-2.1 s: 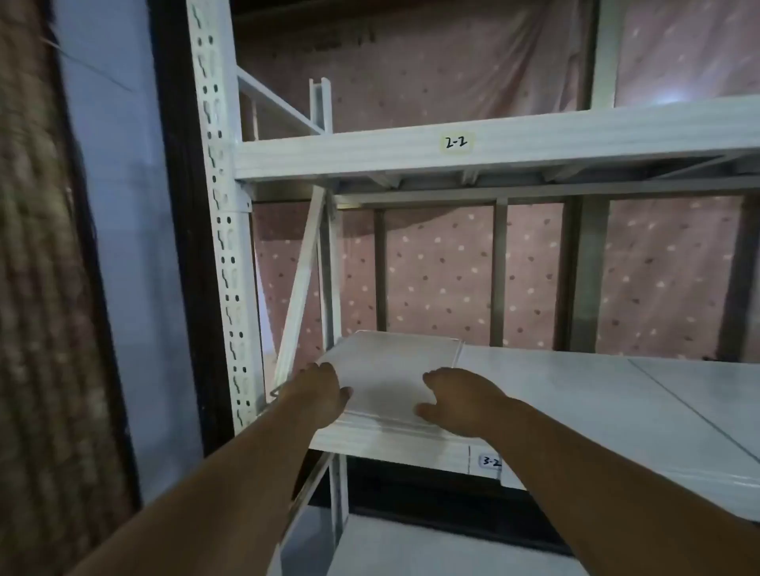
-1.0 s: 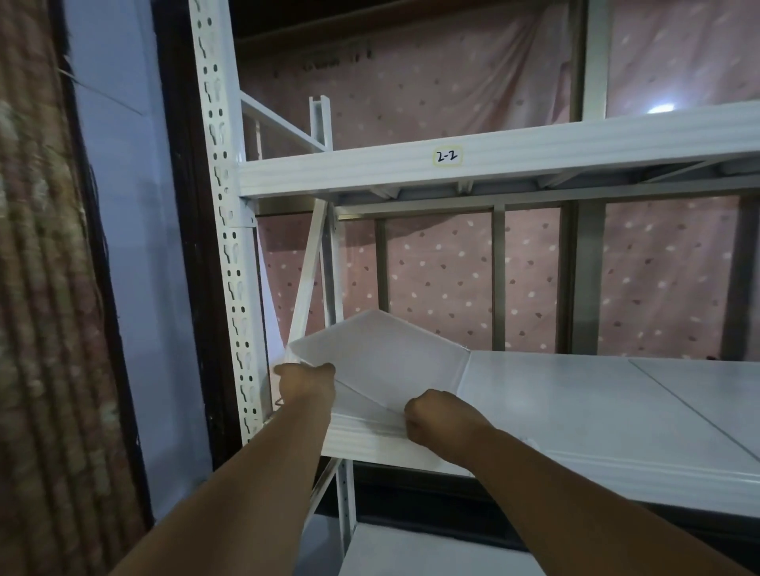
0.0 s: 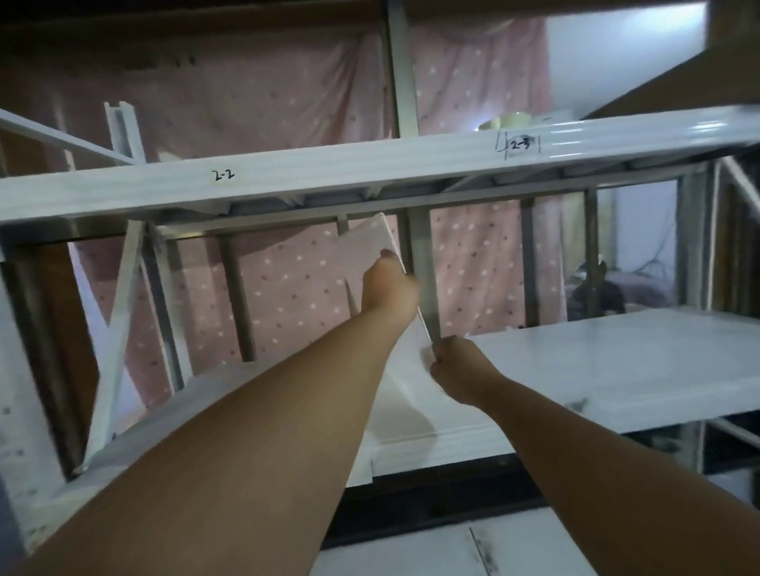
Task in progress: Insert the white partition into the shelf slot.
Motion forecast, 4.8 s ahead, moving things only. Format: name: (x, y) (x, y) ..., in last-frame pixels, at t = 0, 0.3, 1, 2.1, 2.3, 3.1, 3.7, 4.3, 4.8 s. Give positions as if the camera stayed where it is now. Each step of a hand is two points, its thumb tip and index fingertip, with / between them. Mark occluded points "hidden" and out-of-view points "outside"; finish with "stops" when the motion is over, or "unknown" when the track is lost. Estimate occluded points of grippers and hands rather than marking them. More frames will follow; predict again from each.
translucent white partition: (382, 306) (471, 284) (689, 239) (714, 252) (715, 252) (703, 261) (705, 261) (701, 265) (692, 267)
left hand: (403, 275)/(401, 266) (509, 249)/(496, 236) outside outside outside outside outside outside outside/(688, 280)
right hand: (434, 361)/(434, 372) (534, 339)/(541, 358) outside outside outside outside outside outside outside

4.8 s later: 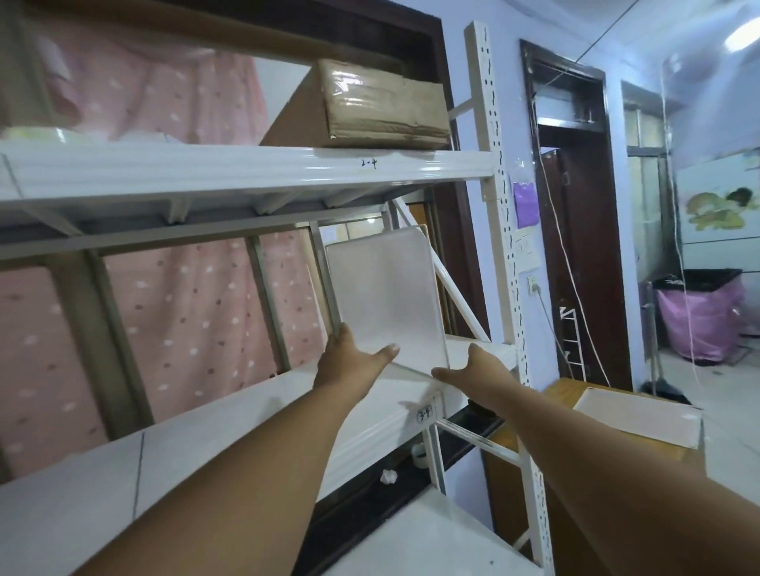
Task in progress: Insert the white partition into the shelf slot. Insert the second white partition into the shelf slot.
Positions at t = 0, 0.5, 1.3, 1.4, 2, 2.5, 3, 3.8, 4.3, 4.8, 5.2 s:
translucent white partition: hidden hidden outside outside outside outside outside (198, 344) (207, 344) (199, 344) (205, 342)
left hand: (397, 341)/(342, 320) (183, 452)/(143, 430) outside outside unknown
right hand: (432, 370)/(467, 354) (348, 427)/(389, 390) outside outside outside outside outside (169, 452)/(203, 444) (177, 456)/(210, 446) (177, 458)/(207, 461) (215, 457)/(213, 472)

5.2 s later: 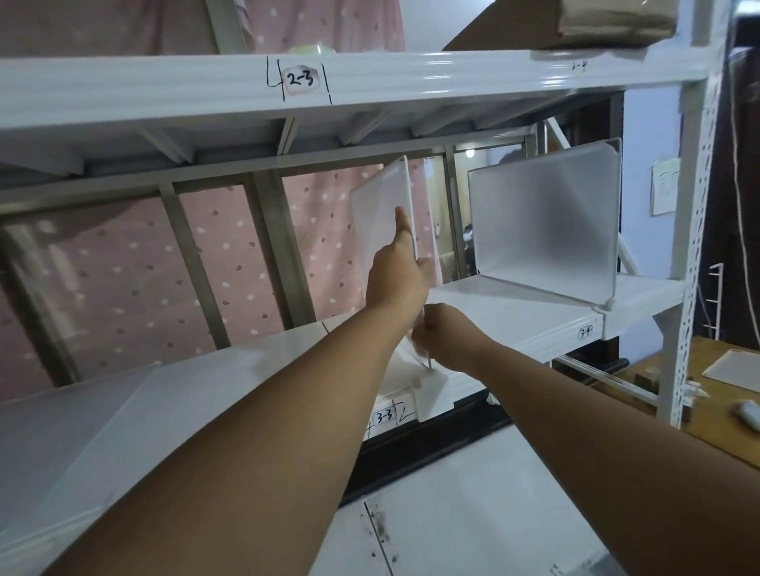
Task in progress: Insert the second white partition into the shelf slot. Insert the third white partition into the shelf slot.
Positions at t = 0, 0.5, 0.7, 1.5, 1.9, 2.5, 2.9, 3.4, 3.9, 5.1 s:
translucent white partition: (387, 249) (383, 257) (382, 259) (383, 254) (365, 273) stops
translucent white partition: (59, 439) (59, 439) (59, 439) (59, 439) (59, 439) (59, 439) (101, 434) (55, 459) (22, 411) (165, 328)
left hand: (420, 256)/(389, 205) (422, 267)/(387, 215) (420, 269)/(387, 217) (427, 279)/(385, 221) (398, 305)/(348, 270) (128, 395)/(103, 363) outside outside outside (65, 314)/(46, 253)
right hand: (424, 333)/(422, 344) (418, 336)/(420, 354) (417, 336)/(417, 349) (410, 346)/(423, 356) (396, 341)/(441, 314) (196, 401)/(253, 360) outside/(52, 418) outside outside (81, 412)/(97, 411)

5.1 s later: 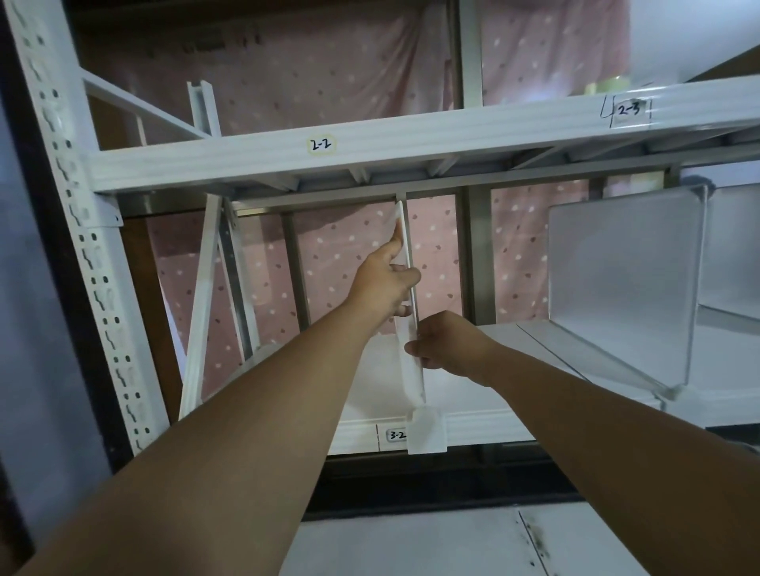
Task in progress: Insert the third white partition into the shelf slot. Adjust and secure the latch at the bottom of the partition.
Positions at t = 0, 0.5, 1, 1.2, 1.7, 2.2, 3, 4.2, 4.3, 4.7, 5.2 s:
translucent white partition: (410, 303) (411, 309) (416, 312) (414, 311) (413, 313) (413, 307) (413, 307) (408, 297) (407, 296) (400, 295) (391, 297)
white plastic latch clip: (426, 431) (426, 431) (426, 431) (426, 431) (426, 431) (426, 431) (426, 429) (421, 430) (420, 429) (412, 431) (401, 431)
left hand: (417, 277)/(403, 236) (419, 277)/(412, 244) (424, 287)/(418, 261) (420, 292)/(417, 273) (422, 296)/(409, 267) (416, 348)/(373, 309) (414, 432)/(397, 397) (433, 440)/(436, 429) (431, 440)/(434, 429) (424, 439)/(427, 429) (413, 440)/(417, 430)
right hand: (410, 346)/(413, 349) (412, 352)/(409, 354) (415, 360)/(416, 371) (416, 364)/(420, 377) (418, 368)/(423, 382) (423, 389)/(438, 343) (441, 423)/(439, 398) (439, 422)/(435, 406) (437, 422)/(437, 408) (430, 420)/(450, 416) (416, 422)/(451, 418)

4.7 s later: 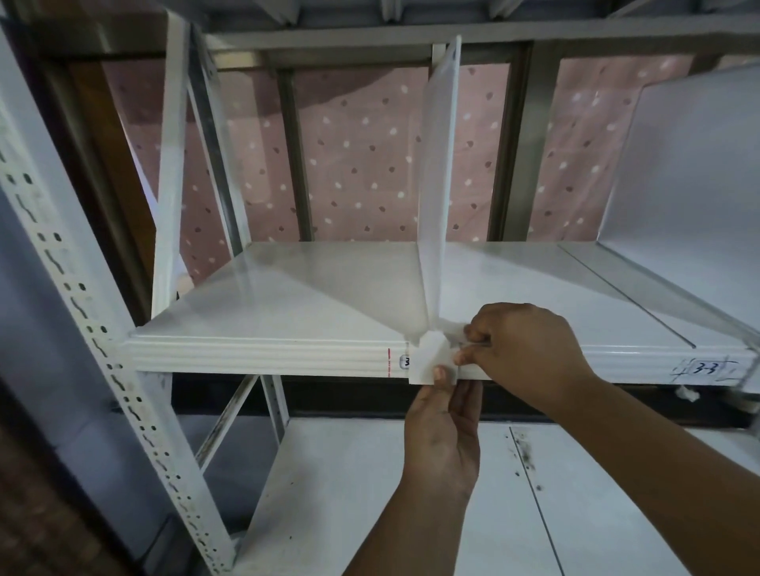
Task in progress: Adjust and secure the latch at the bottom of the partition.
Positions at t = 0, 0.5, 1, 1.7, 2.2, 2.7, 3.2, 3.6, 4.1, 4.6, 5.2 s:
translucent white partition: (437, 184) (424, 186) (414, 191) (402, 197) stops
white plastic latch clip: (432, 359) (418, 357) (409, 358) stops
white plastic latch clip: outside outside outside outside outside (758, 366) (752, 363) (748, 363) outside outside outside
left hand: (446, 369)/(449, 357) (432, 369)/(435, 357) (426, 367)/(431, 355) (472, 407)/(468, 396) outside/(715, 411) outside outside outside (720, 338)/outside (688, 345)/outside (685, 357)/(749, 370)
right hand: (457, 349)/(482, 347) (440, 350)/(484, 350) (432, 354)/(481, 354) (518, 382)/(526, 324) outside outside outside outside outside outside outside

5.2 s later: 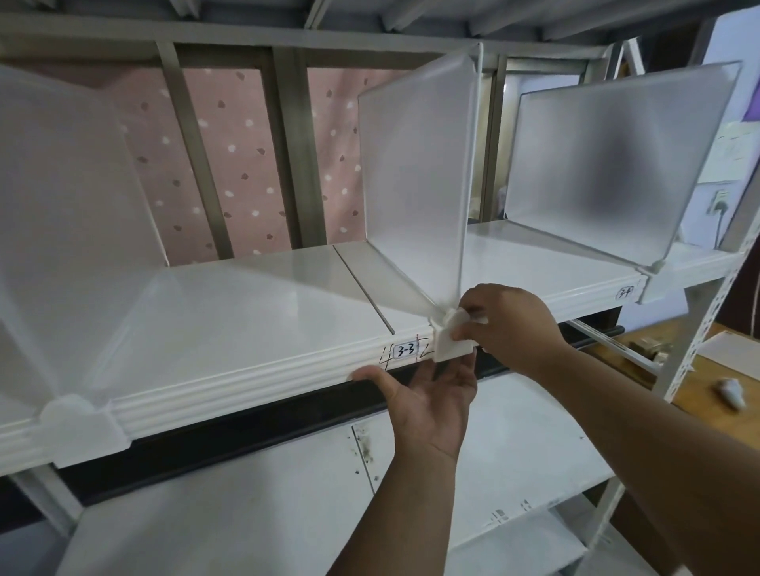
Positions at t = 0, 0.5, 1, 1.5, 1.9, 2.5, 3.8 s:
translucent white partition: (418, 178) (409, 179) (396, 182) (397, 199) stops
white plastic latch clip: (451, 335) (443, 336) (433, 340) (429, 345) stops
left hand: (370, 347)/(450, 337) (372, 350)/(445, 345) (374, 350)/(436, 341) (471, 383)/(501, 387) (589, 323)/(599, 344) (637, 288)/(641, 305) (620, 288)/(683, 285)
right hand: (457, 332)/(464, 322) (450, 335)/(466, 321) (436, 340)/(472, 328) (524, 332)/(530, 298) (662, 317)/(679, 294) (654, 272)/(658, 265) (653, 279)/(658, 268)

